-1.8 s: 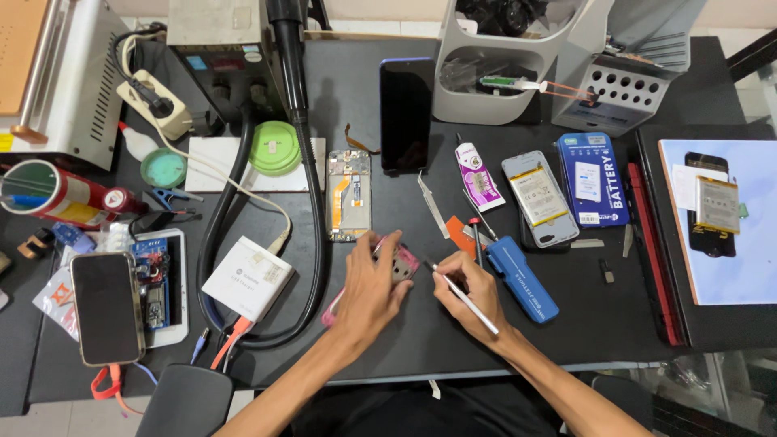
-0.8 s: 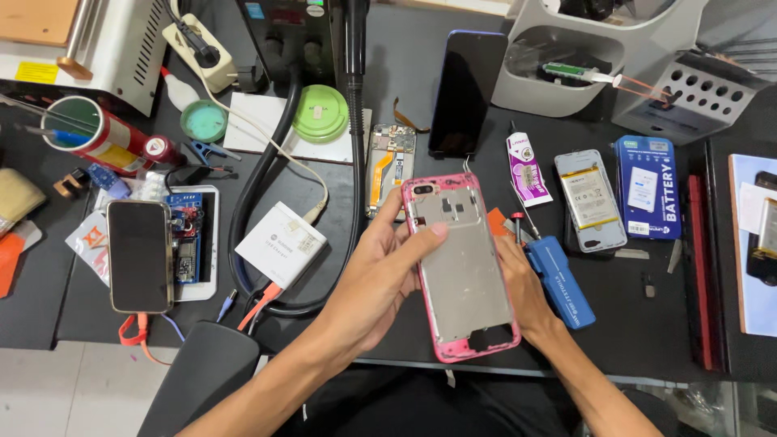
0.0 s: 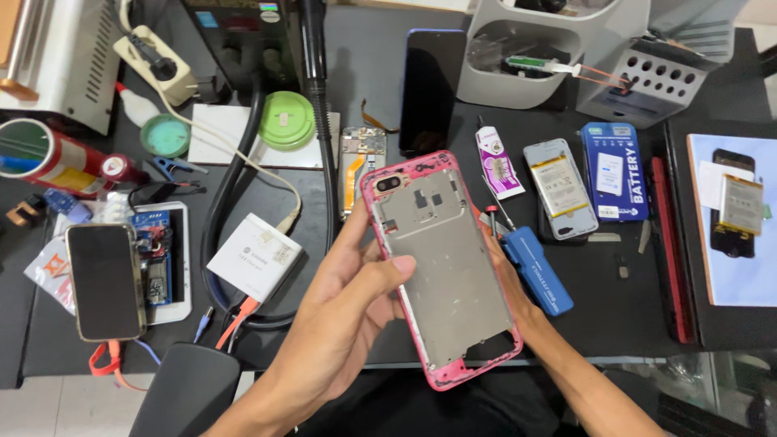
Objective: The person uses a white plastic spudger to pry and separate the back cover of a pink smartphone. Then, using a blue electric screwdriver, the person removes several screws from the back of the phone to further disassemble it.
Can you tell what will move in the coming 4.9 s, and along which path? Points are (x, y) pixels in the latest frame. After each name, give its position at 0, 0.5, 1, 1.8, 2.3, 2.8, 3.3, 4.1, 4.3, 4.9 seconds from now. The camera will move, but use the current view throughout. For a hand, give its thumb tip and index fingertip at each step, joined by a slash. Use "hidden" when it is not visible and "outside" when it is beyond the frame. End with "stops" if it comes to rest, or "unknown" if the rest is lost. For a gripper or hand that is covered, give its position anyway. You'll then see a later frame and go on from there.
pink smartphone frame: (439, 269) (415, 278) (430, 307) (407, 264) (455, 252) (412, 279) (388, 256) (395, 263) stops
blue electric screwdriver: (537, 271) (537, 271) (528, 257) (508, 331) (557, 274) (496, 264) (502, 303) (519, 286) stops
left hand: (400, 262)/(400, 185) (426, 265)/(420, 206) (431, 304)/(442, 232) (404, 231)/(416, 200) (339, 184)/(433, 202) (407, 214)/(464, 257) (386, 202)/(438, 230) (399, 210)/(450, 236) stops
right hand: (457, 271)/(454, 230) (458, 264)/(448, 244) (509, 265)/(538, 230) (537, 318)/(481, 302) (573, 281)/(528, 234) (480, 278)/(477, 245) (480, 316)/(492, 264) (493, 296)/(515, 252) (491, 298)/(512, 252) (488, 298)/(508, 254)

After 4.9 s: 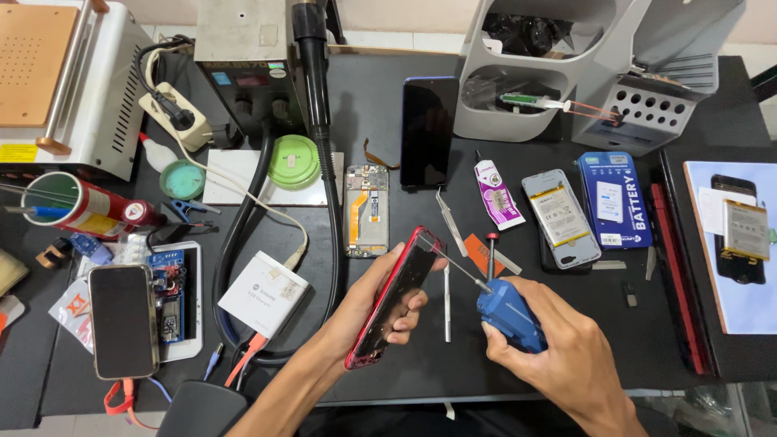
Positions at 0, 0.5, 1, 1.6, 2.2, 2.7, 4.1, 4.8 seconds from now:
blue electric screwdriver: (512, 317) (506, 323) (502, 323) (493, 330) (488, 335) (488, 337) (481, 334) (473, 335)
left hand: (397, 245)/(445, 262) (392, 242)/(442, 260) (391, 243)/(444, 261) (386, 240)/(441, 258) (382, 240)/(438, 256) (383, 241)/(440, 257) (378, 234)/(454, 264) (370, 223)/(461, 274)
right hand: (486, 329)/(504, 285) (480, 336)/(497, 289) (476, 337)/(492, 291) (471, 345)/(485, 297) (468, 353)/(479, 303) (467, 356)/(479, 305) (460, 350)/(469, 302) (453, 351)/(463, 303)

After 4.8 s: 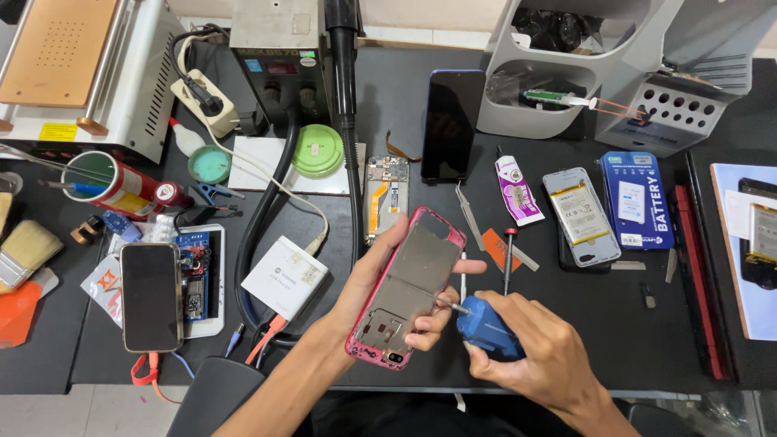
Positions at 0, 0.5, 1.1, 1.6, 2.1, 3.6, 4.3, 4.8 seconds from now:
pink smartphone frame: (407, 288) (408, 279) (400, 275) (401, 274) (397, 267) (391, 262) stops
blue electric screwdriver: (492, 330) (519, 306) (511, 310) (509, 315) (505, 312) (482, 330) stops
left hand: (394, 214)/(483, 268) (394, 210)/(456, 248) (382, 206)/(447, 217) (382, 204)/(449, 213) (373, 199)/(438, 205) (393, 206)/(415, 236) stops
right hand: (471, 346)/(482, 298) (493, 317)/(509, 276) (488, 326)/(503, 279) (488, 334)/(499, 286) (483, 330)/(498, 281) (464, 348)/(471, 298) (462, 350)/(468, 302) (462, 351)/(466, 305)

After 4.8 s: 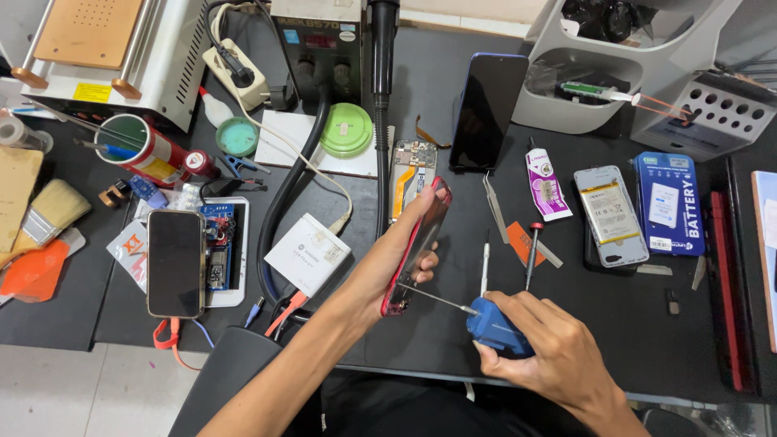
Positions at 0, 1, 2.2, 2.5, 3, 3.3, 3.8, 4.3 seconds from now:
pink smartphone frame: (416, 248) (415, 246) (384, 224) (375, 224) (391, 236) (394, 236) (451, 262) (505, 297)
blue electric screwdriver: (501, 329) (497, 333) (495, 339) (495, 339) (495, 336) (500, 333) (525, 341) (552, 325)
left hand: (424, 192)/(441, 226) (419, 190)/(440, 220) (356, 171)/(404, 177) (334, 187)/(360, 148) (349, 191)/(385, 159) (353, 189)/(388, 157) (420, 203)/(478, 196) (482, 262)/(473, 256)
right hand: (482, 345)/(490, 299) (478, 352)/(487, 301) (474, 360)/(484, 306) (475, 361)/(483, 307) (474, 353)/(485, 302) (477, 349)/(487, 300) (541, 336)/(486, 288) (549, 312)/(502, 291)

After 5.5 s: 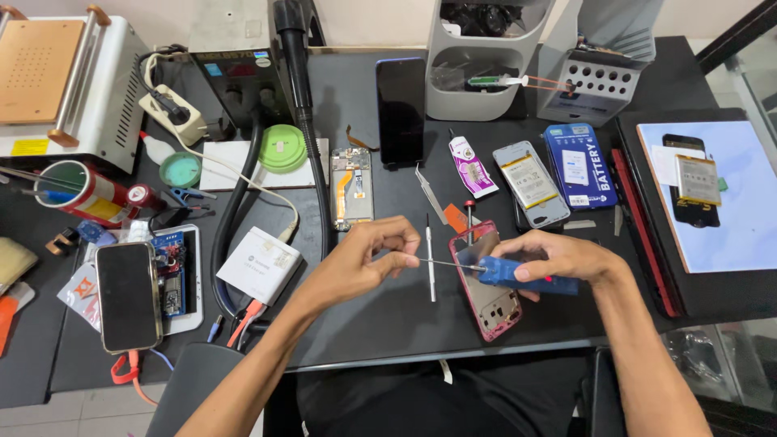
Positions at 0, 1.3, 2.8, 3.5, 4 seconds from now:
pink smartphone frame: (486, 283) (422, 214) (376, 183) stops
blue electric screwdriver: (528, 276) (486, 248) (465, 291) stops
left hand: (419, 263)/(405, 258) (391, 192)/(443, 211) (337, 171)/(398, 173) stops
right hand: (517, 282)/(492, 280) (479, 248)/(469, 218) (448, 309)/(452, 264) stops

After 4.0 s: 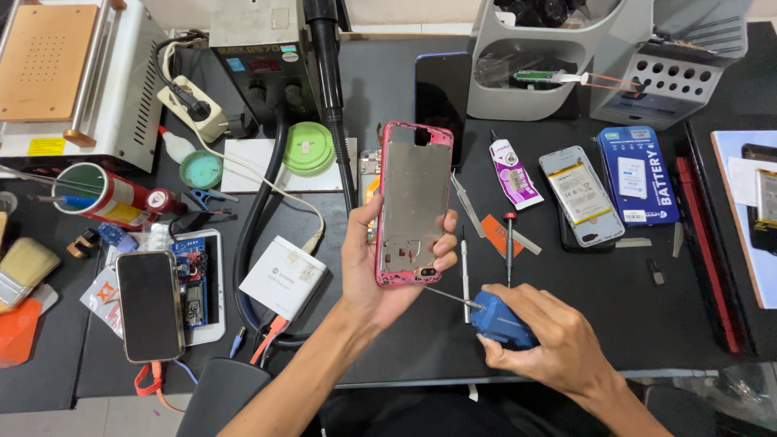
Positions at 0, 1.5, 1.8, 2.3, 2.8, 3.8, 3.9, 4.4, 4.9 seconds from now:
pink smartphone frame: (414, 204) (425, 208) (426, 209) (430, 211) (430, 209) (427, 211) (430, 211) (425, 205) (424, 205)
left hand: (374, 191)/(441, 196) (386, 196)/(451, 206) (388, 196)/(453, 206) (392, 198)/(457, 207) (391, 197)/(456, 205) (391, 198)/(456, 205) (391, 197)/(456, 205) (386, 193)/(453, 199) (384, 193)/(453, 196)

